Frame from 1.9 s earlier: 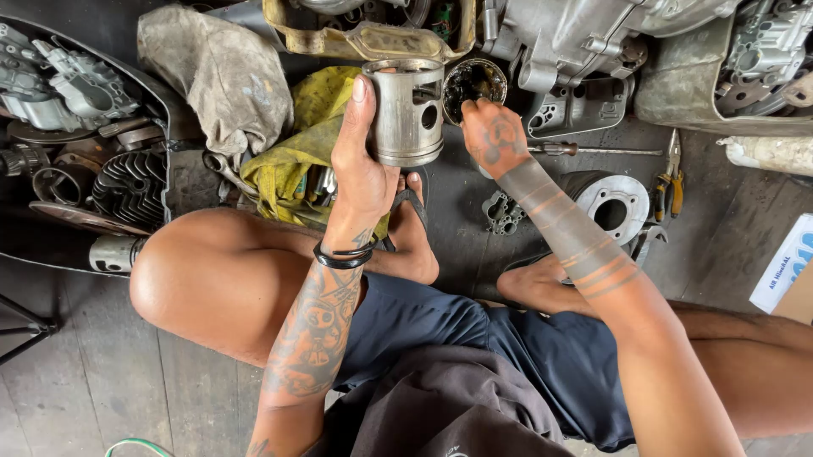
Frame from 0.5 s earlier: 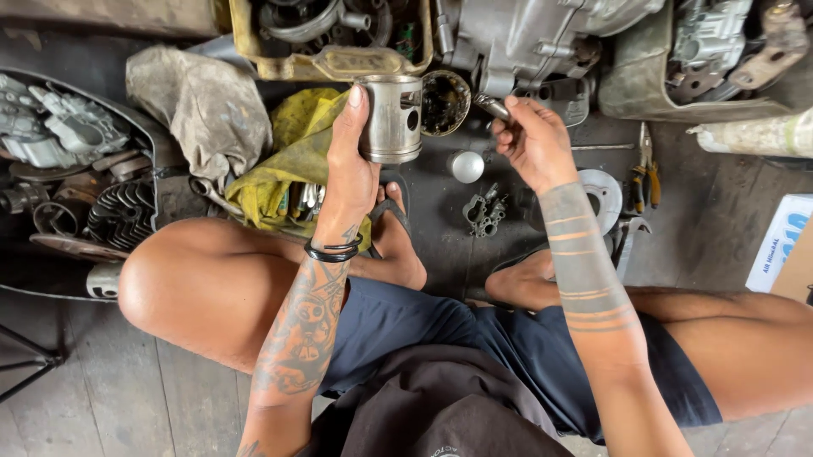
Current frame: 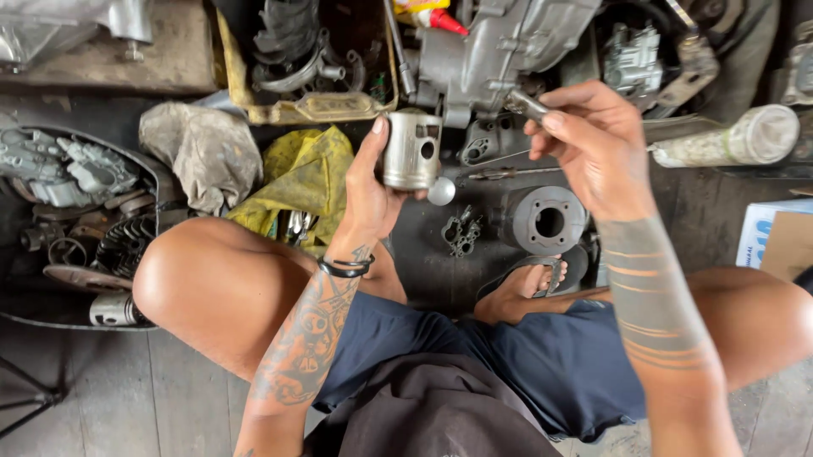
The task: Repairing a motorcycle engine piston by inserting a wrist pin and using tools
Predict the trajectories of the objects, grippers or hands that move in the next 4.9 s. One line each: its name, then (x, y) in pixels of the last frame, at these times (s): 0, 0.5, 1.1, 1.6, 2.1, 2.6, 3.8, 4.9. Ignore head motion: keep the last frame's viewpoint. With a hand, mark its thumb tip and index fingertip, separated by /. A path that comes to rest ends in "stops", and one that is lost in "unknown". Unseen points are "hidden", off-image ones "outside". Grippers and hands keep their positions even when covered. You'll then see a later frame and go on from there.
metal piston with side ports: (412, 151) (500, 182) (527, 200) (526, 207) (508, 218) (511, 214) (507, 206) (512, 221)
steel wrist pin: (530, 105) (578, 198) (683, 186) (645, 185) (581, 229) (572, 233) (563, 225) (565, 236)
left hand: (377, 118)/(421, 132) (480, 151)/(504, 169) (505, 185)/(542, 164) (519, 255)/(533, 161) (493, 226)/(524, 171) (499, 206)/(519, 172) (507, 184)/(520, 173) (500, 177)/(531, 224)
right hand: (548, 117)/(549, 98) (593, 211)/(602, 194) (712, 200)/(708, 182) (677, 195)/(663, 180) (602, 247)/(607, 230) (591, 243)/(599, 228) (577, 239)/(577, 228) (584, 248)/(581, 251)

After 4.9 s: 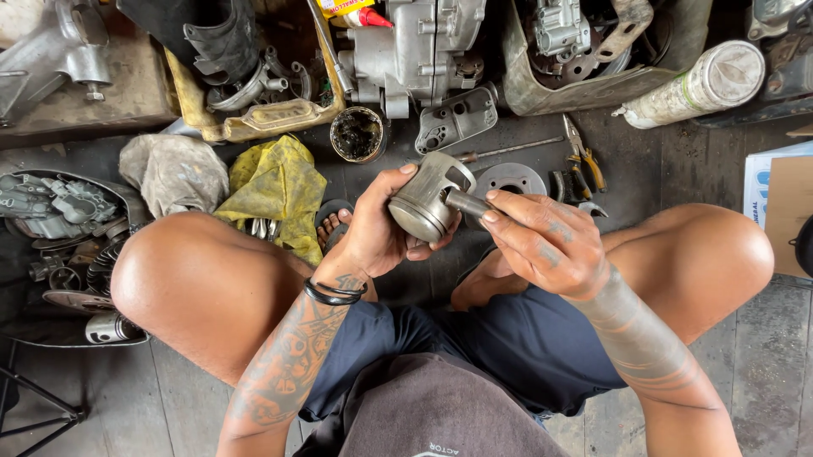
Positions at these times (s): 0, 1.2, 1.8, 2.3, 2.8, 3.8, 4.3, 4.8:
metal piston with side ports: (431, 198) (414, 186) (424, 185) (423, 192) (421, 179) (441, 201) (442, 199) (442, 207)
steel wrist pin: (470, 204) (467, 206) (467, 202) (473, 213) (479, 196) (480, 207) (488, 209) (485, 213)
left hand: (407, 157)/(454, 199) (416, 227)/(406, 139) (425, 205)/(418, 142) (424, 234)/(409, 149) (430, 208)/(406, 129) (426, 170)/(448, 188) (432, 191)/(444, 172) (436, 188)/(453, 189)
right hand: (491, 213)/(487, 217) (471, 211)/(470, 187) (468, 212)/(479, 192) (480, 219)/(471, 238) (502, 198)/(488, 232) (492, 213)/(486, 201) (509, 216)/(504, 205) (512, 218)/(498, 208)

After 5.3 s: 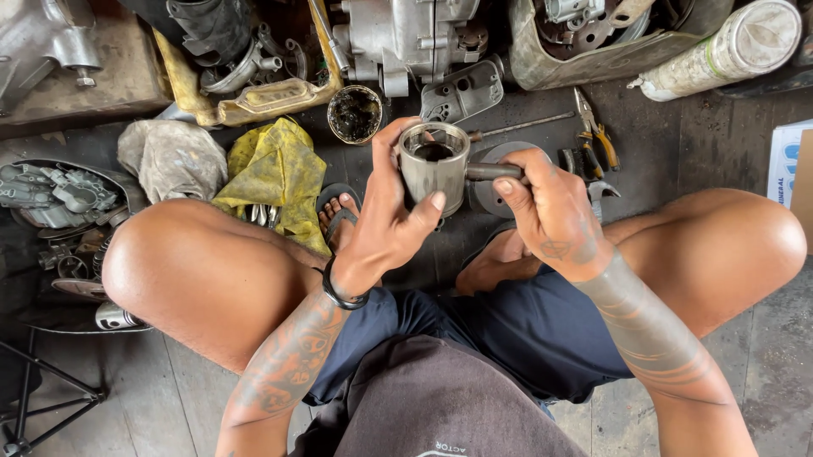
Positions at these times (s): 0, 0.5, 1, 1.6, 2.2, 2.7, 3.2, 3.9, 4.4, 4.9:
metal piston with side ports: (433, 166) (441, 184) (476, 228) (477, 218) (447, 177) (469, 199) (469, 210) (469, 219) stops
steel wrist pin: (494, 171) (498, 196) hidden hidden (553, 167) (518, 191) (518, 190) (519, 210) (507, 218) (511, 208)
left hand: (447, 198)/(419, 117) (442, 224)/(425, 137) (464, 246)/(474, 191) (470, 257)/(461, 172) (457, 205)/(442, 144) (463, 231)/(463, 161) (476, 242)/(474, 168) (464, 255)/(479, 177) (466, 257)/(486, 189) (471, 245)/(483, 183)
right hand: (502, 178)/(496, 168) (505, 207)/(510, 194) (518, 190)/(502, 204) (536, 183)/(508, 203) (552, 174)/(556, 159) (511, 198)/(518, 175) (522, 196)/(538, 168) (529, 222)/(543, 194) (502, 209)/(533, 209) (523, 181)/(546, 212)

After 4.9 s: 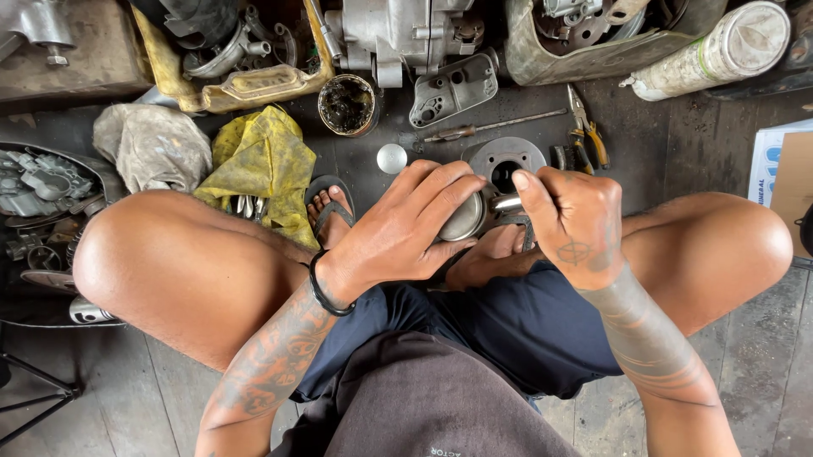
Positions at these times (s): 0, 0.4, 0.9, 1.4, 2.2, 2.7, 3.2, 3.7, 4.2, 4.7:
metal piston with side ports: (464, 216) (465, 228) (460, 233) (451, 235) (455, 235) (237, 135) (245, 152) (306, 167) (331, 172) (350, 184)
steel wrist pin: (508, 203) (517, 213) (516, 214) (506, 217) (501, 223) (554, 113) (450, 152) (447, 151) (420, 129) hidden
left hand: (468, 240)/(481, 177) (462, 257)/(479, 185) (460, 251)/(482, 186) (447, 238)/(479, 193) (453, 240)/(474, 194) (165, 132)/(211, 90) (206, 139)/(230, 128) (313, 170)/(285, 144) (340, 189)/(319, 153) (354, 204)/(346, 170)
right hand: (521, 176)/(543, 208) (532, 218)/(526, 200) (535, 227)/(529, 195) (527, 220)/(523, 201) (514, 205)/(496, 203) (570, 127)/(579, 110) (456, 164)/(457, 149) (456, 152)/(456, 146) (415, 134)/(411, 123) (402, 133)/(396, 120)

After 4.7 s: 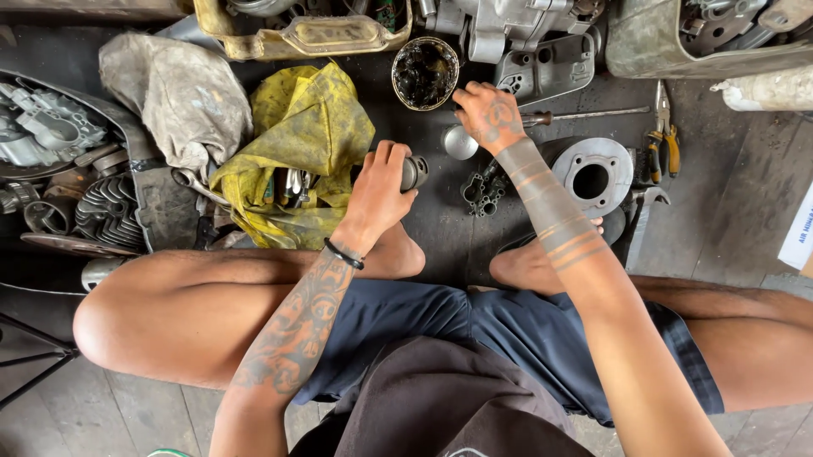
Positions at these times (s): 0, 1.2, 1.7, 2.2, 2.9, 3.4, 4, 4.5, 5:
metal piston with side ports: (408, 171) (399, 152) (386, 130) (444, 164) (485, 189) (497, 199) (350, 137) (341, 109) (351, 112)
left hand: (408, 194)/(406, 156) (384, 171)/(392, 134) (383, 153)/(371, 108) (432, 188)/(418, 128) (469, 216)/(467, 157) (462, 231)/(476, 196) (353, 174)/(335, 101) (345, 136)/(309, 84) (320, 114)/(337, 105)
right hand: (463, 114)/(459, 98) (449, 113)/(444, 98) (477, 112)/(444, 87) (520, 231)/(475, 126) (530, 241)/(493, 176) (538, 256)/(507, 202) (460, 125)/(436, 91) (439, 119)/(438, 107) (489, 131)/(442, 90)

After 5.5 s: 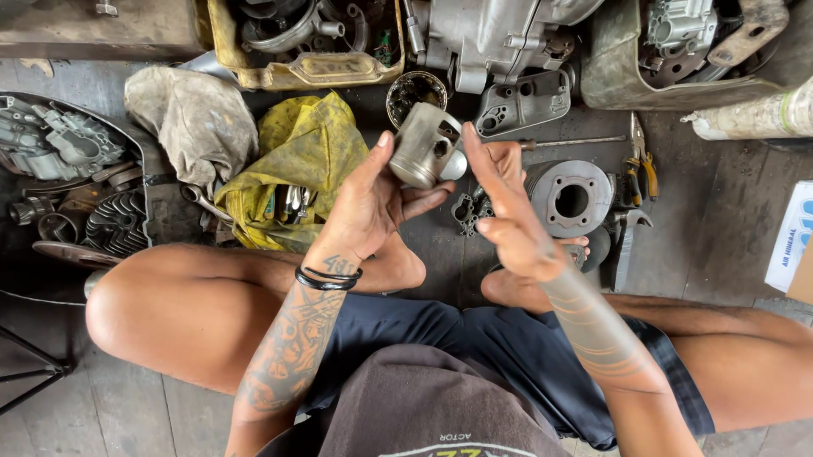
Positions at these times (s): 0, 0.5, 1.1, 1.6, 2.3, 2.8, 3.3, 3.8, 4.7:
metal piston with side ports: (424, 146) (436, 160) (452, 193) (454, 194) (396, 169) (409, 173) (431, 179) stops
silver piston with shiny domed crown: (453, 165) hidden hidden hidden (437, 159) (495, 163) (574, 199) (579, 221) (629, 202)
left hand: (381, 131)/(429, 152) (395, 149)/(437, 161) (410, 188)/(451, 184) (424, 207)/(449, 175) (390, 187)/(393, 158) (405, 192)/(420, 156) (562, 216)/(569, 177) (586, 238)/(600, 208) (555, 210)/(557, 197)
right hand: (480, 223)/(460, 134) (458, 229)/(446, 155) (625, 255)/(576, 212) (529, 251)/(580, 271) (441, 183)/(439, 134) (513, 160)/(528, 127) (614, 204)/(639, 155) (624, 220)/(635, 171) (665, 228)/(706, 170)

